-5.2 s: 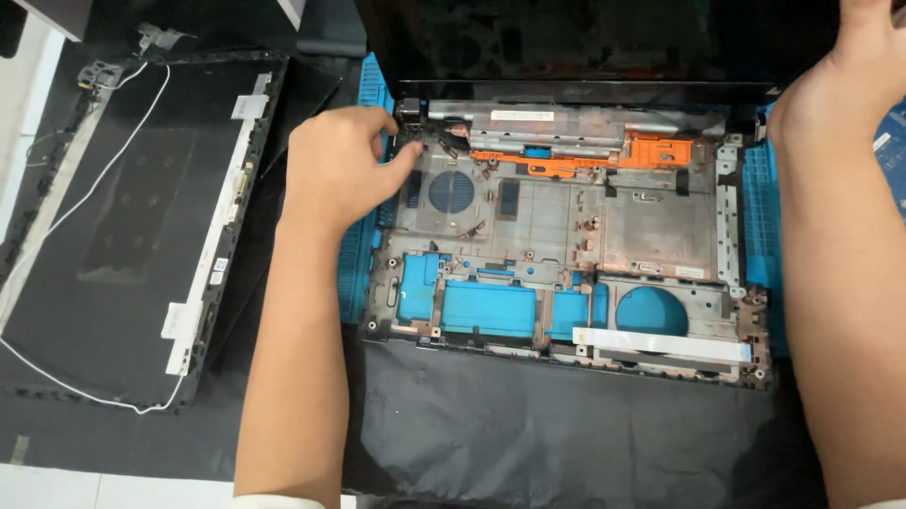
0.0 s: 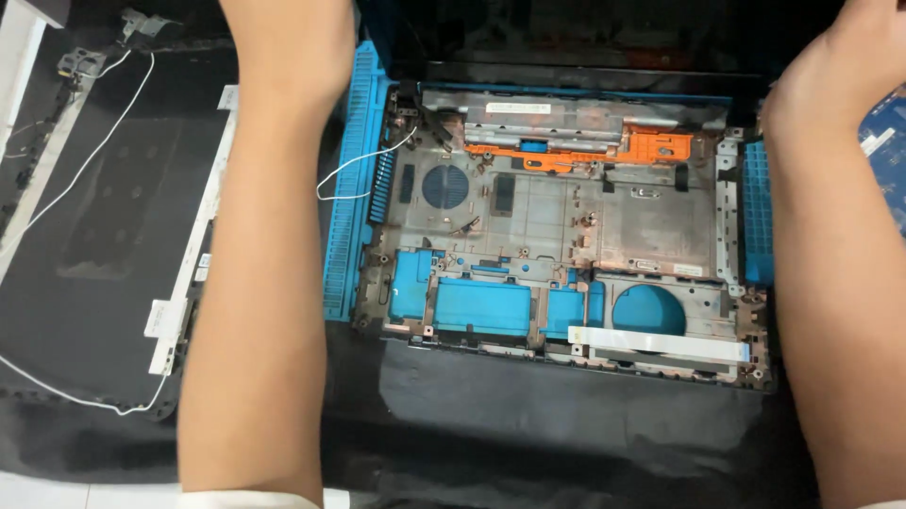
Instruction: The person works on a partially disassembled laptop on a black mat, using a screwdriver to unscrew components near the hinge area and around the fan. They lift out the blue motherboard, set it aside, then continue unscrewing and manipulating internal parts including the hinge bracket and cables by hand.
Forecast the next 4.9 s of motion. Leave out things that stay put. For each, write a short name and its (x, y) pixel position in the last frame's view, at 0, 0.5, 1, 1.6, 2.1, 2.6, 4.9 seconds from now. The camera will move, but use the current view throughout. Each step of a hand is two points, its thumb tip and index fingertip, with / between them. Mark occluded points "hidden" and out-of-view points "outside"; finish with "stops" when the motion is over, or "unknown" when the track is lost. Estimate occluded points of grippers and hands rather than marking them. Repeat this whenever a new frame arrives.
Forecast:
black laptop screen: (587, 42) (589, 37) (590, 31) (590, 26) (579, 26) (554, 34) (555, 5)

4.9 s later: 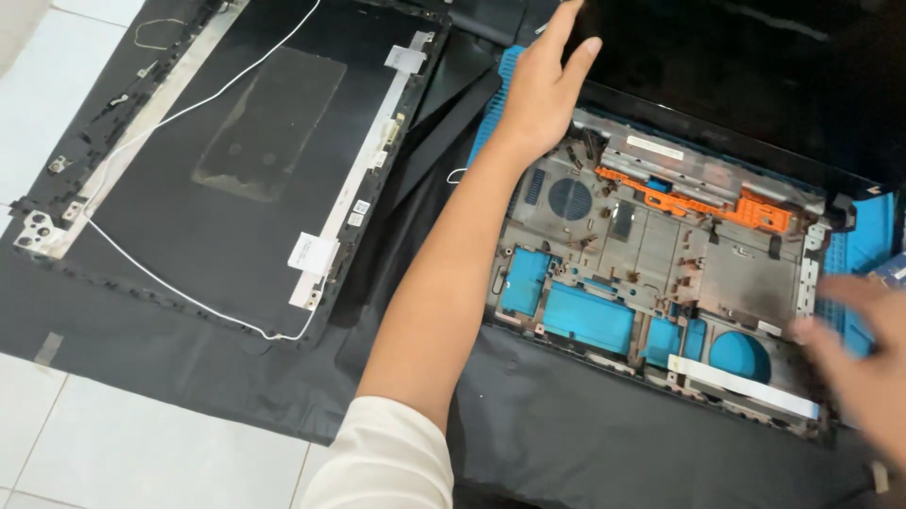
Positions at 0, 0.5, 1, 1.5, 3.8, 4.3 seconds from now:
black laptop screen: (750, 78) (749, 108) (739, 110) (731, 104) hidden (709, 101)
left hand: (594, 44)/outside (596, 47)/(587, 39) (599, 71)/(593, 39) (600, 69)/(602, 20) unknown
right hand: (783, 324)/(814, 311) (676, 399)/(679, 372) (691, 410)/(679, 375) (693, 419)/(679, 381) outside (549, 498)/(535, 454)

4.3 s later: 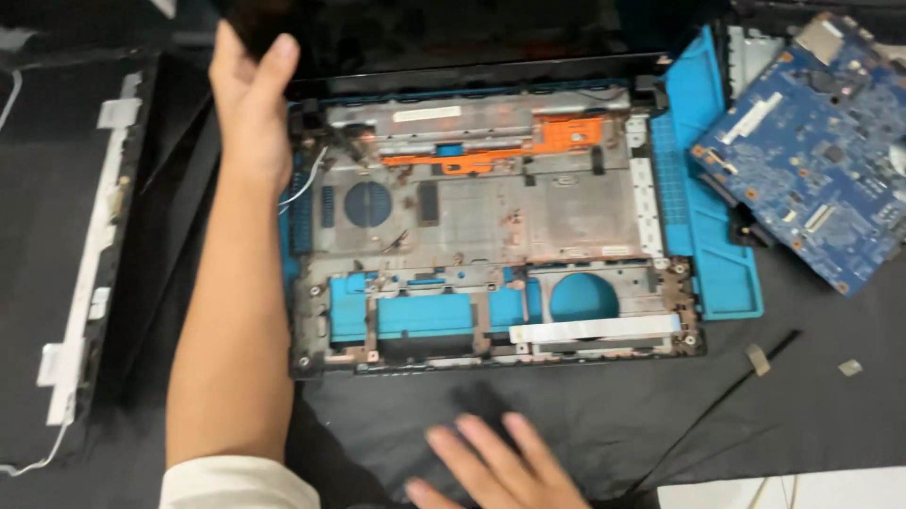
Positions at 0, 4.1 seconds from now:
blue motherboard: (818, 148) outside
right hand: (456, 505)/(427, 470) outside

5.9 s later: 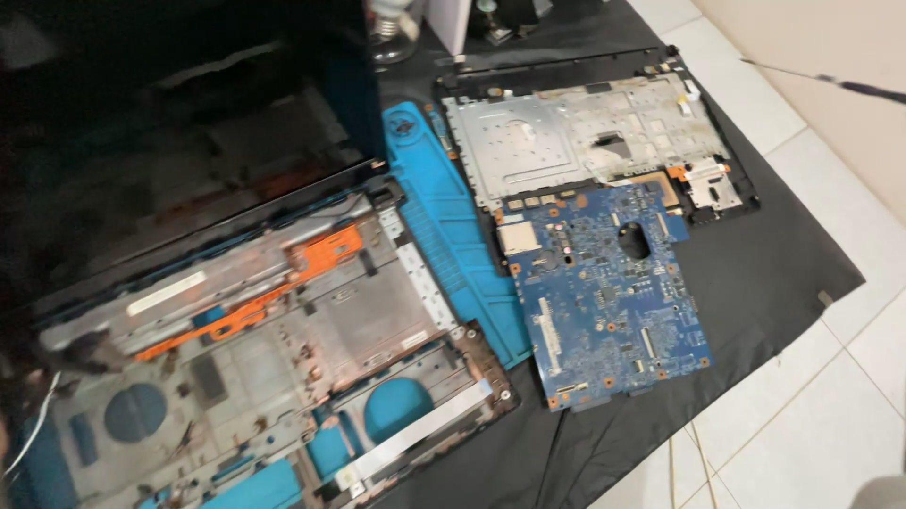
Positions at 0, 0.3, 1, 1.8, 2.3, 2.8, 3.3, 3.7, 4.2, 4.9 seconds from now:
black laptop screen: hidden (155, 159) (89, 208) (68, 172) (55, 161) (34, 170) (29, 173) (64, 165) (45, 170) (28, 183)
black screwdriver with blue cap: hidden hidden (606, 173) (618, 118) (443, 148) (427, 152) (489, 138) (381, 315) (97, 402) (117, 373)

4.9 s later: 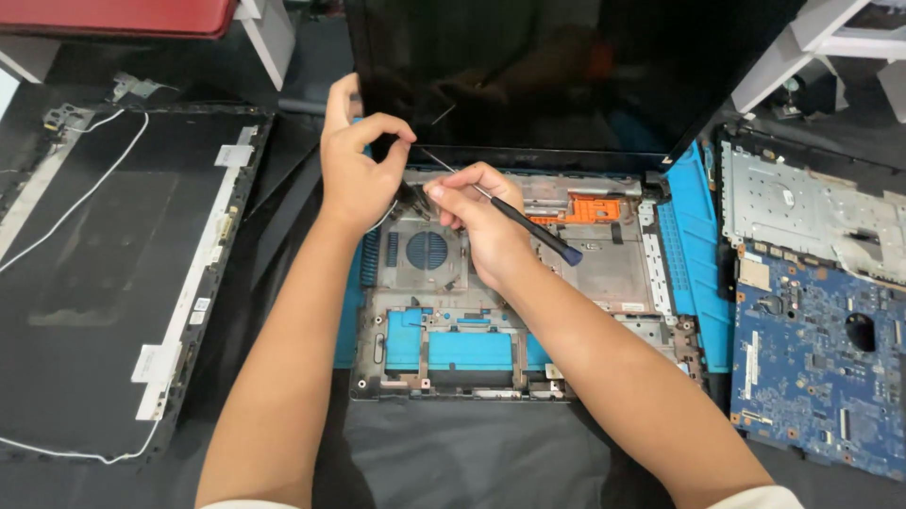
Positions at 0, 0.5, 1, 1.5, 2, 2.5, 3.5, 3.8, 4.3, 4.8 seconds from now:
black screwdriver with blue cap: (503, 206) (508, 204) (505, 200) (489, 214) (513, 202) (550, 149) (538, 146) (542, 147) (541, 147) (534, 125)
left hand: (404, 144)/(407, 138) (424, 201)/(422, 167) (427, 197)/(428, 174) (424, 180)/(427, 173) (404, 157)/(409, 159) (400, 157)/(405, 158) (399, 154)/(405, 156) (401, 155)/(406, 155) (403, 156)/(408, 157) (400, 145)/(407, 149)
right hand: (437, 191)/(447, 189) (437, 188)/(449, 186) (439, 187)/(447, 186) (428, 191)/(428, 187) (469, 159)/(451, 177) (589, 115)/(546, 123) (578, 99)/(548, 134) (565, 98)/(547, 131) (529, 104)/(542, 129) (548, 112)/(534, 114)

